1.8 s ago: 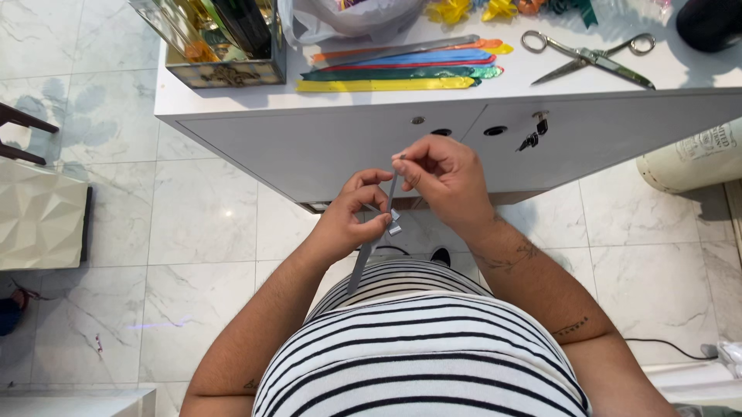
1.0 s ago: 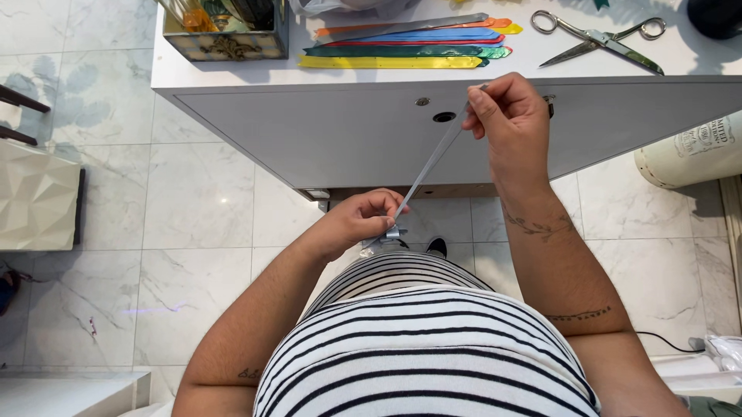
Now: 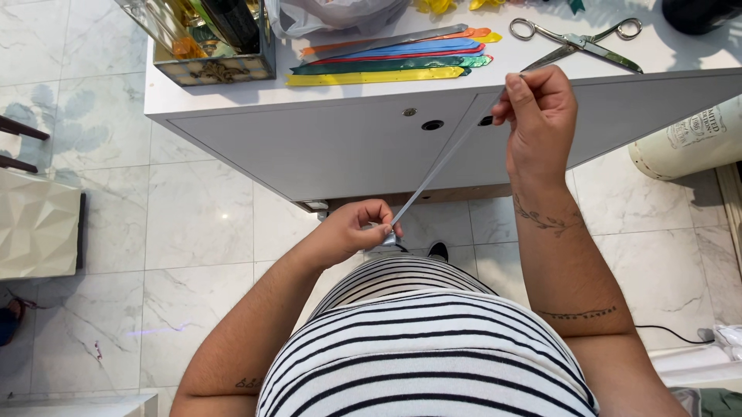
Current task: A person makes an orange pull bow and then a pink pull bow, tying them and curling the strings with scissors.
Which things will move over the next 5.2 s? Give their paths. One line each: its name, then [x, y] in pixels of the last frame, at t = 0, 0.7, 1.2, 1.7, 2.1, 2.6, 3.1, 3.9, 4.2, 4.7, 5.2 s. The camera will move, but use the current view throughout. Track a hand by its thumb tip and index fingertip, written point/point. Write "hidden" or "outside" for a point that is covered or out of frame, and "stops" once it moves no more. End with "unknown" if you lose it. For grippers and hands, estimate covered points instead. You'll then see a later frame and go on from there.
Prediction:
silver-grey ribbon pull bow: [388, 236] [397, 221] [418, 209] [468, 182] [501, 188] [517, 194] [469, 184] [450, 157] [460, 173] [462, 167] [464, 183]
left hand: [390, 228]/[384, 233] [395, 217]/[390, 217] [415, 211]/[412, 208] [453, 185]/[454, 187] [488, 199]/[481, 193] [503, 201]/[498, 197] [470, 173]/[467, 171] [437, 160]/[435, 161] [448, 158]/[446, 155] [457, 166]/[450, 160] [462, 179]/[459, 171]
right hand: [513, 74]/[519, 87] [466, 166]/[457, 170] [411, 201]/[421, 204] [488, 159]/[489, 159] [517, 145]/[516, 145] [534, 145]/[534, 143] [512, 133]/[511, 130] [445, 194]/[440, 188] [457, 167]/[461, 162] [466, 146]/[462, 145] [465, 165]/[457, 164]

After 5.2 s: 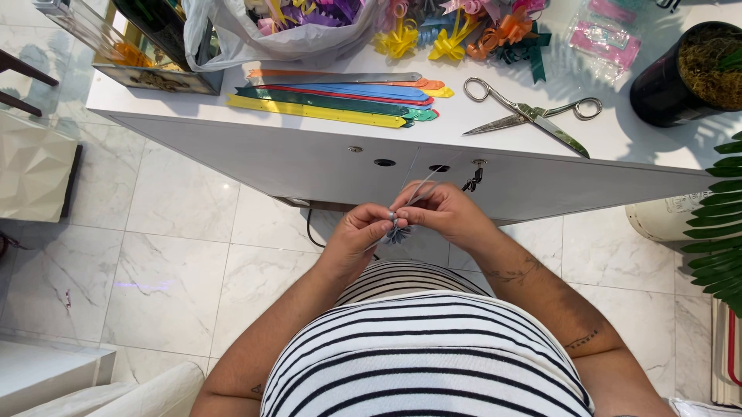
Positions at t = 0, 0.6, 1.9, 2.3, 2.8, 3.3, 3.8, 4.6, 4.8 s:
silver-grey ribbon pull bow: [395, 229] [393, 241] [390, 214] [385, 218] [381, 205] [373, 220] [382, 219] [388, 227] [386, 219]
left hand: [395, 224]/[394, 215] [386, 250]/[396, 227] [374, 220]/[387, 194] [360, 194]/[383, 177] [376, 201]/[364, 187] [333, 177]/[355, 179] [380, 218]/[381, 206] [384, 225]/[388, 225] [384, 214]/[387, 213]
right hand: [396, 213]/[391, 209] [403, 236]/[408, 234] [399, 208]/[393, 204] [401, 216]/[396, 218] [397, 214]/[391, 216] [389, 218]/[387, 222] [397, 215]/[399, 221] [390, 230]/[393, 227] [390, 220]/[388, 218]

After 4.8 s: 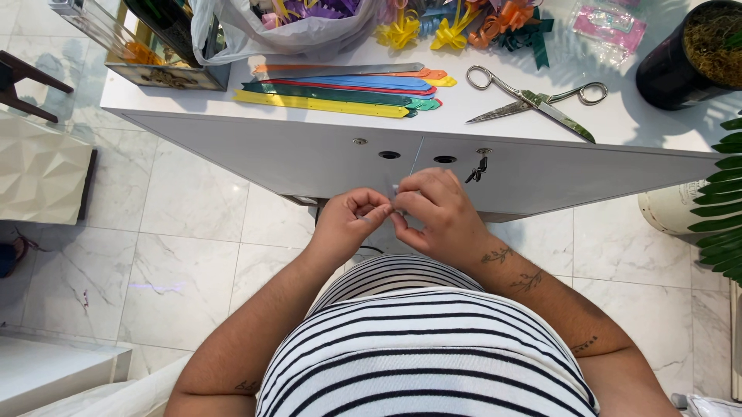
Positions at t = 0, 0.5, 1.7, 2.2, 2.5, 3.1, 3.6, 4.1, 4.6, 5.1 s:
silver-grey ribbon pull bow: [392, 210] [384, 186] [366, 189] [353, 194] [350, 197] [345, 198] [344, 201] [337, 200] [353, 204] [363, 206]
left hand: [390, 205]/[392, 204] [384, 193]/[388, 198] [373, 197]/[381, 192] [364, 200]/[373, 195] [361, 201]/[368, 194] [358, 200]/[360, 196] [360, 203]/[360, 200] [351, 203]/[353, 198] [321, 207]/[350, 188] [365, 210]/[373, 198]
right hand: [396, 211]/[394, 208] [388, 233]/[393, 220] [381, 204]/[388, 205] [378, 212]/[384, 214] [377, 207]/[383, 210] [361, 199]/[359, 209] [362, 204]/[358, 211] [367, 204]/[363, 211] [373, 201]/[374, 206] [375, 208]/[369, 209]

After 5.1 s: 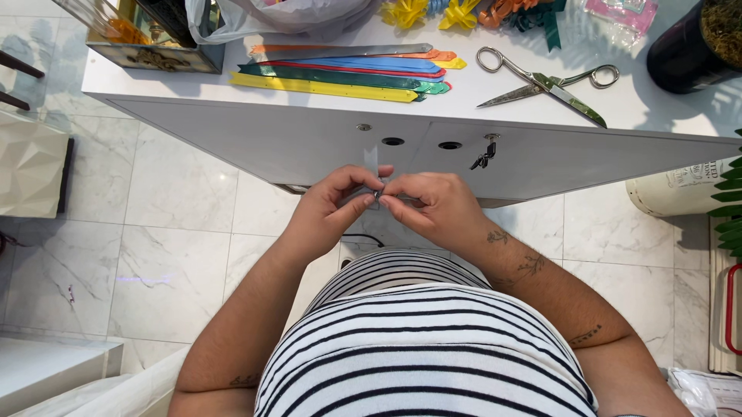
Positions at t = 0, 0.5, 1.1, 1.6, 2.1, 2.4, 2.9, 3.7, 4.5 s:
silver-grey ribbon pull bow: [373, 195] [381, 191] [379, 203] [379, 196] [379, 198] [381, 198] [376, 200] [388, 197] [405, 192]
left hand: [376, 199]/[384, 187] [384, 202]/[387, 184] [374, 203]/[381, 193] [384, 209]/[389, 197] [380, 211]/[380, 203] [377, 206]/[376, 202] [378, 204]/[380, 200] [383, 209]/[378, 215] [406, 210]/[405, 209]
right hand: [386, 197]/[379, 198] [392, 196]/[390, 194] [397, 200]/[389, 197] [392, 199]/[391, 199] [401, 200]/[392, 206] [402, 196]/[394, 205] [399, 202]/[398, 219] [411, 198]/[416, 223] [427, 194]/[421, 214]

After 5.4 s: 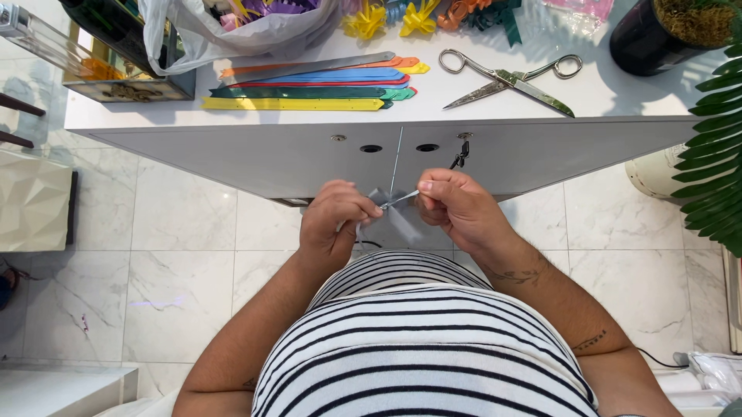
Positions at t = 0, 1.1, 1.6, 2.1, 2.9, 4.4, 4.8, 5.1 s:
silver-grey ribbon pull bow: [384, 206] [376, 202] [374, 206] [365, 201] [354, 199] [372, 185] [367, 169] [341, 155]
left hand: [365, 214]/[369, 222] [363, 195]/[360, 197] [366, 199]/[365, 200] [349, 199]/[349, 203] [323, 184]/[321, 189] [369, 198]/[374, 166] [360, 170]/[371, 151] [343, 170]/[334, 149]
right hand: [419, 185]/[428, 205] [414, 203]/[403, 198] [373, 208]/[373, 204] [371, 210]/[370, 206] [382, 209]/[380, 211] [380, 189]/[383, 187] [376, 188]/[373, 173] [350, 202]/[358, 177]

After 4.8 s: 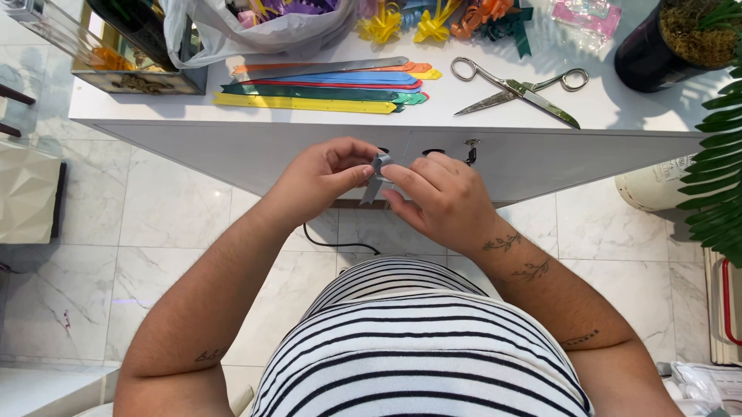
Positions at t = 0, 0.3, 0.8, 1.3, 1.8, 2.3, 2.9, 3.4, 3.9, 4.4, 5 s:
silver-grey ribbon pull bow: [379, 170] [353, 155] [315, 175] [305, 216] [315, 236] stops
left hand: [372, 171]/[382, 152] [354, 170]/[345, 149] [319, 186]/[317, 164] [301, 217]/[319, 201] [312, 238]/[327, 227] [321, 254]/[329, 241] [321, 249]/[324, 219] [319, 246]/[327, 228] [322, 246]/[324, 219] [322, 253]/[326, 233] [321, 249]/[326, 237]
right hand: [388, 189]/[386, 174] [361, 202]/[369, 177] [323, 195]/[332, 201] [305, 242]/[316, 244] [321, 252]/[330, 253] [327, 244]/[339, 255] [319, 243]/[329, 256] [316, 245]/[325, 255] [323, 248]/[333, 255] [331, 241]/[339, 248] [331, 241]/[338, 249]

